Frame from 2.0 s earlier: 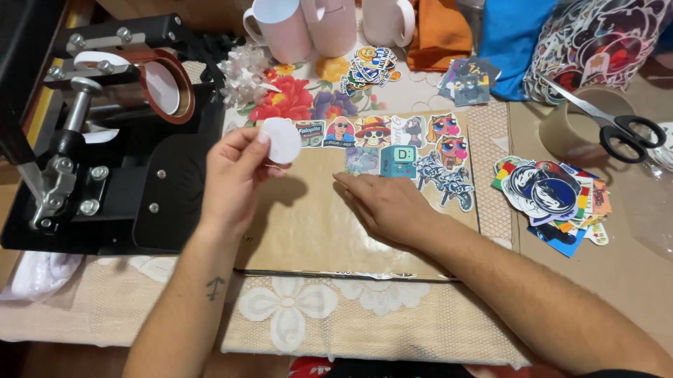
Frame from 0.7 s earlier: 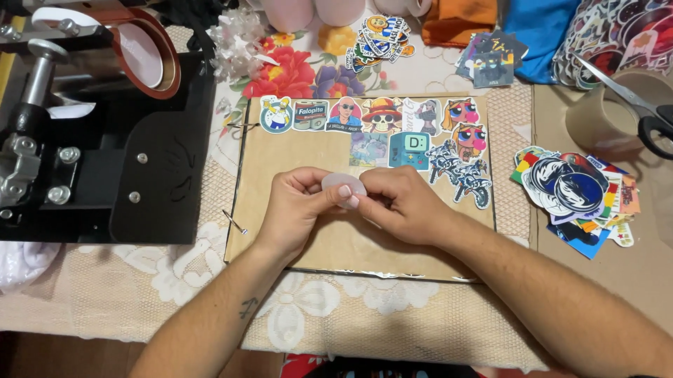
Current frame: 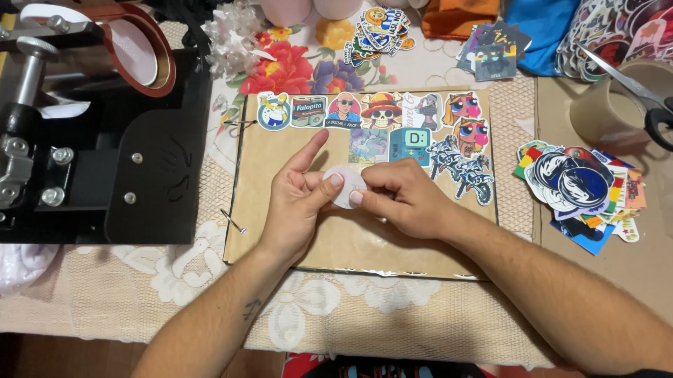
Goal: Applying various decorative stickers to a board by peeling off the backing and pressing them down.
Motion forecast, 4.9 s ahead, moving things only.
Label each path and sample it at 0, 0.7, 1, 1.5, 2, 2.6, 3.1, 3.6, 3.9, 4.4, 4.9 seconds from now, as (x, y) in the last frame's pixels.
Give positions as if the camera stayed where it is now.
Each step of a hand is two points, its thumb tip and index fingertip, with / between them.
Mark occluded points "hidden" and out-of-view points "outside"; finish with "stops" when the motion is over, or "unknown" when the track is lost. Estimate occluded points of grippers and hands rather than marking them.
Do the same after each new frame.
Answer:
round red and white basketball sticker: (344, 186) (346, 192) (352, 191) (355, 191) (366, 184) (589, 173) (580, 186) stops
left hand: (336, 175)/(321, 137) (344, 184)/(318, 133) (338, 176)/(319, 136) (359, 189)/(348, 175) (323, 154)/(336, 156) (282, 150)/(290, 183) (362, 231)/(345, 238) (366, 202)/(330, 200) (310, 145)/(299, 145) (307, 125)/(305, 122) (306, 119)/(307, 114)
right hand: (351, 192)/(382, 208) (352, 197)/(388, 210) (355, 194)/(390, 208) (356, 198)/(388, 211) (368, 189)/(393, 207) (600, 181)/(606, 184) (365, 228)/(360, 237) (380, 171)/(372, 188) (378, 184)/(360, 183) (382, 195)/(368, 202) (377, 198)/(358, 191)

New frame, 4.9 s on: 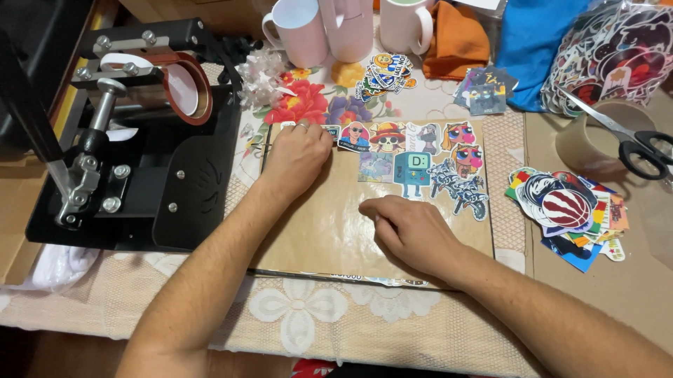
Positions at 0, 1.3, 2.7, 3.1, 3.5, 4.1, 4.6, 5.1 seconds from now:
Falopita tin sticker: (330, 133) (377, 177) (377, 205) (381, 205) (377, 209) (392, 204) (551, 172) (569, 200)
left hand: (319, 145)/(320, 141) (376, 194)/(378, 193) (380, 207)/(373, 157) (371, 205)/(369, 148) (382, 212)/(371, 159) (360, 210)/(372, 153) (366, 188)/(343, 194) (392, 249)/(371, 244)
right hand: (380, 214)/(364, 208) (390, 192)/(390, 203) (386, 205)/(400, 221) (393, 204)/(409, 220) (387, 209)/(401, 224) (404, 203)/(411, 220) (554, 183)/(551, 184) (402, 251)/(391, 254)

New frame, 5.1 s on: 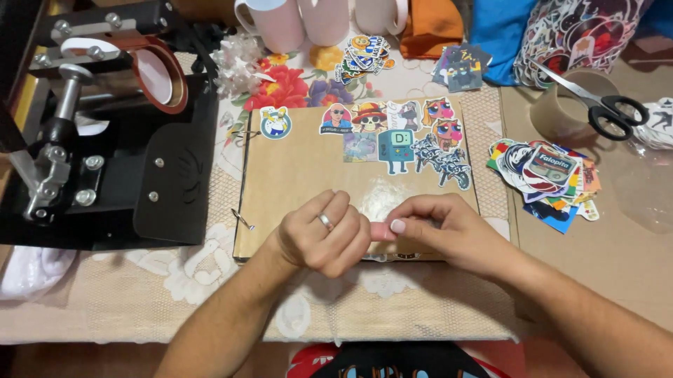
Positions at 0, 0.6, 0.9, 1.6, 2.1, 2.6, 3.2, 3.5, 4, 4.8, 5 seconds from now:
Homer Simpson sticker: (274, 123) (274, 123) (274, 123) (273, 114) (290, 106) (324, 137) (318, 157) (328, 152) (330, 153) (495, 130) (512, 162)
left hand: (384, 221)/(363, 219) (277, 135)/(272, 140) (271, 144)/(267, 145) (264, 123)/(258, 127) (286, 123)/(286, 120) (321, 157)/(322, 151) (316, 162)/(289, 113) (306, 148)/(289, 105) (308, 151)/(294, 108) (309, 145)/(313, 130) (353, 177)/(341, 175)
right hand: (393, 225)/(382, 230) (377, 138)/(388, 155) (321, 153)/(319, 160) (310, 207)/(306, 192) (327, 167)/(309, 156) (329, 152)/(335, 167) (327, 163)/(352, 179) (337, 163)/(360, 175) (336, 162)/(361, 175) (521, 129)/(533, 143) (527, 192)/(528, 174)

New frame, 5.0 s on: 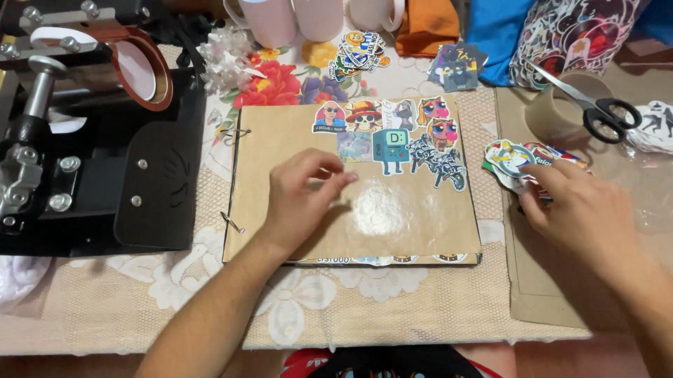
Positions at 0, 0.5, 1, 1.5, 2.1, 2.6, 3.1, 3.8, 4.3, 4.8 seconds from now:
square purple-green illustrated sticker: (354, 146) (354, 146) (354, 146) (354, 146) (338, 130) (348, 156) (371, 192) (371, 193) (383, 194) (386, 196)
left hand: (354, 175)/(342, 173) (367, 207)/(350, 208) (322, 159)/(316, 162) (347, 158)/(346, 151) (334, 129)/(331, 129) (355, 169)/(351, 160) (385, 209)/(382, 197) (374, 197)/(368, 165) (368, 186)/(362, 131) (372, 192)/(360, 140)
right hand: (527, 190)/(527, 172) (376, 195)/(364, 202) (433, 152)/(411, 151) (402, 175)/(391, 161) (398, 178)/(385, 165) (406, 168)/(386, 163) (392, 193)/(391, 199) (388, 196)/(390, 206) (396, 197)/(414, 212) (400, 196)/(418, 209)

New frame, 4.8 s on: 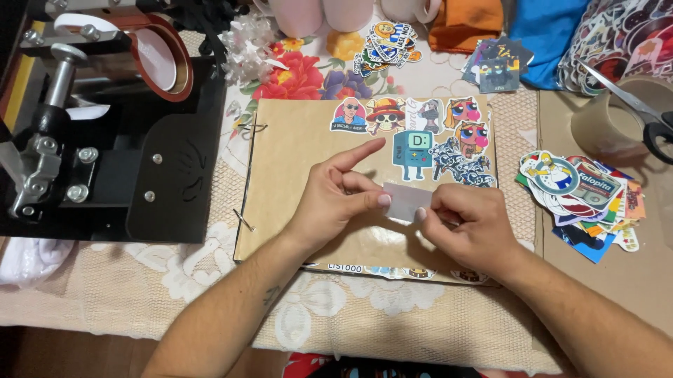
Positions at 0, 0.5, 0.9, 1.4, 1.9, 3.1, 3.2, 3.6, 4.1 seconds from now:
square purple-green illustrated sticker: (406, 203) (404, 202) (416, 201) (419, 207) (411, 208) (401, 222) (399, 219) (524, 186) (561, 183)
left hand: (390, 200)/(381, 142) (395, 205)/(385, 161) (349, 156)/(360, 150) (359, 182)/(369, 203) (389, 199)/(393, 201) (388, 200)/(388, 208) (389, 197)/(390, 206) (387, 191)/(397, 174) (394, 207)/(394, 187)
right hand: (421, 206)/(440, 222) (412, 211)/(439, 228) (432, 211)/(435, 206) (452, 209)/(437, 215) (432, 227)/(423, 228) (428, 206)/(422, 215) (428, 208)/(419, 211) (555, 179)/(552, 199) (597, 173)/(608, 159)

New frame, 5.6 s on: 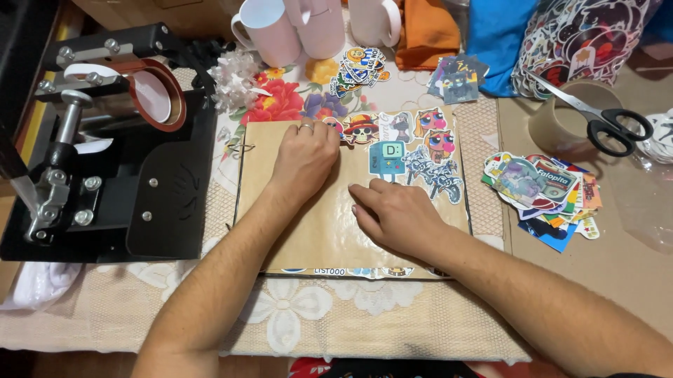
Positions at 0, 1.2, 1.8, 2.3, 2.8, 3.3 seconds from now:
bald man with sunglasses sticker: (332, 126) (345, 165) (352, 190) (358, 194) (357, 198) (368, 197)
left hand: (324, 136)/(325, 135) (348, 181)/(349, 181) (358, 198)/(347, 172) (354, 191)/(341, 146) (360, 201)/(345, 146) (332, 171)/(345, 140)
right hand: (356, 205)/(352, 191) (358, 192)/(362, 187) (364, 198)/(364, 202) (370, 198)/(379, 206) (368, 206)/(377, 213) (379, 202)/(400, 208)

